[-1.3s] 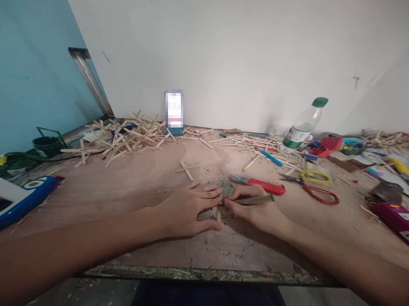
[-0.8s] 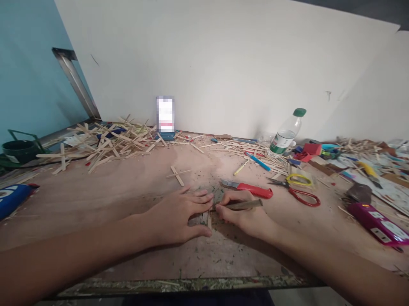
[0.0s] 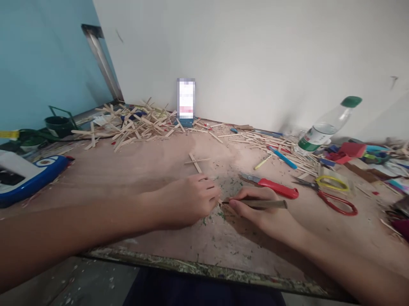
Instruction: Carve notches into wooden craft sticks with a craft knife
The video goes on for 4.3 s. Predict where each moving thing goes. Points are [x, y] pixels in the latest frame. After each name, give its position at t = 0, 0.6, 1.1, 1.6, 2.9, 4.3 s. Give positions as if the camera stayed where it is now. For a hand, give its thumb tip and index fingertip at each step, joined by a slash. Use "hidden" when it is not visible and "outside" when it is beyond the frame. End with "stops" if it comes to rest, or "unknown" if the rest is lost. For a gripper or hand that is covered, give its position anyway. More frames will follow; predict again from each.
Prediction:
left hand: [209, 202]/[208, 204] [202, 211]/[201, 212] [201, 213]/[199, 214] [209, 211]/[207, 207] unknown

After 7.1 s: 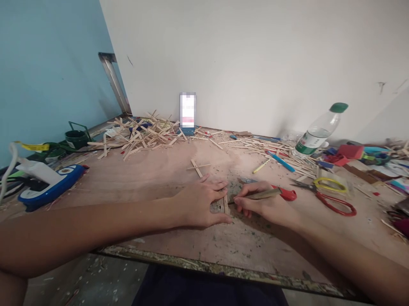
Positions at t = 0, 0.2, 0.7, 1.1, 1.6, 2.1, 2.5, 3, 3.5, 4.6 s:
notched wooden craft stick: [226, 203] [226, 204] [229, 211] [232, 206] [231, 204] [230, 204] [231, 204] [231, 204] stops
left hand: [232, 224]/[229, 193] [232, 229]/[230, 193] [219, 200]/[229, 205] [217, 201]/[227, 207] [216, 200]/[226, 206] [217, 201]/[223, 205] [220, 204]/[217, 207] [220, 204]/[217, 207] [219, 205]/[219, 206] [216, 203]/[225, 210]
right hand: [231, 202]/[240, 209] [233, 198]/[241, 207] [232, 199]/[243, 209] [233, 194]/[243, 204] [231, 199]/[240, 206] [230, 200]/[238, 208] [231, 200]/[241, 211] [232, 201]/[242, 210] [233, 200]/[241, 210] [237, 196]/[242, 209]

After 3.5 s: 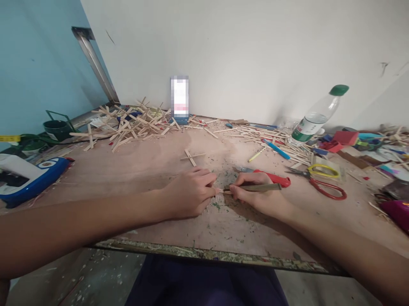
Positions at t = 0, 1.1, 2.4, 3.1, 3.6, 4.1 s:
craft knife with olive-brown handle: [252, 188] [253, 187] [250, 185] [249, 189] [250, 185] [264, 173]
left hand: [213, 193]/[215, 195] [211, 192]/[220, 199] [218, 197]/[227, 182] [218, 197]/[224, 184] [218, 198]/[225, 184] [217, 199]/[215, 198]
right hand: [228, 188]/[236, 198] [232, 184]/[237, 197] [226, 185]/[229, 193] [225, 186]/[234, 197] [225, 183]/[235, 196] [236, 171]/[244, 178]

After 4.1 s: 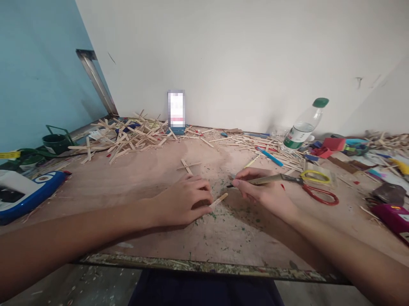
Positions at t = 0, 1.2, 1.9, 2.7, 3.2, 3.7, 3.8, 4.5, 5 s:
craft knife with olive-brown handle: [256, 181] [273, 180] [283, 204] [270, 222] [257, 219] [253, 220] stops
notched wooden craft stick: [219, 201] [226, 214] [235, 211] [223, 218] [227, 221] stops
left hand: [213, 208]/[211, 207] [218, 230]/[230, 216] [235, 226]/[233, 197] [230, 235]/[237, 201] stops
right hand: [229, 180]/[238, 186] [256, 178]/[255, 185] [277, 200]/[255, 203] [265, 221]/[254, 218] [251, 220]/[241, 217] unknown

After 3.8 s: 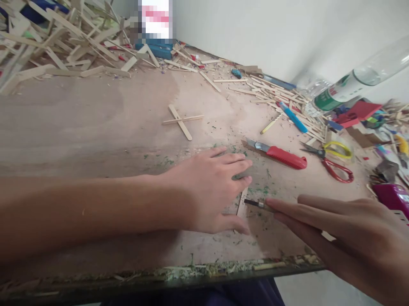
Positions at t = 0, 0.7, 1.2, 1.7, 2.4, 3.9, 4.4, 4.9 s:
craft knife with olive-brown handle: [287, 218] [288, 217] [289, 216] [288, 217] [286, 215] hidden hidden [286, 210]
left hand: [252, 233]/[247, 181] [249, 231]/[248, 179] [248, 229]/[249, 179] [247, 225]/[249, 179] [250, 232]/[248, 178] [250, 234]/[249, 178] [249, 231]/[250, 179] unknown
right hand: [288, 221]/[262, 205] [291, 222]/[264, 207] [298, 221]/[266, 207] [302, 225]/[265, 210] [291, 223]/[262, 208] unknown

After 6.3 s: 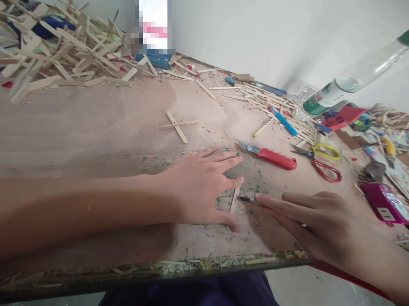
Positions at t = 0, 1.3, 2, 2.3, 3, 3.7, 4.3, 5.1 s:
right hand: [278, 212]/[254, 200] [267, 213]/[251, 201] [270, 215]/[256, 199] [268, 212]/[254, 198] [267, 207]/[252, 196] [269, 208]/[251, 199] [262, 208]/[246, 201] [270, 208]/[253, 198]

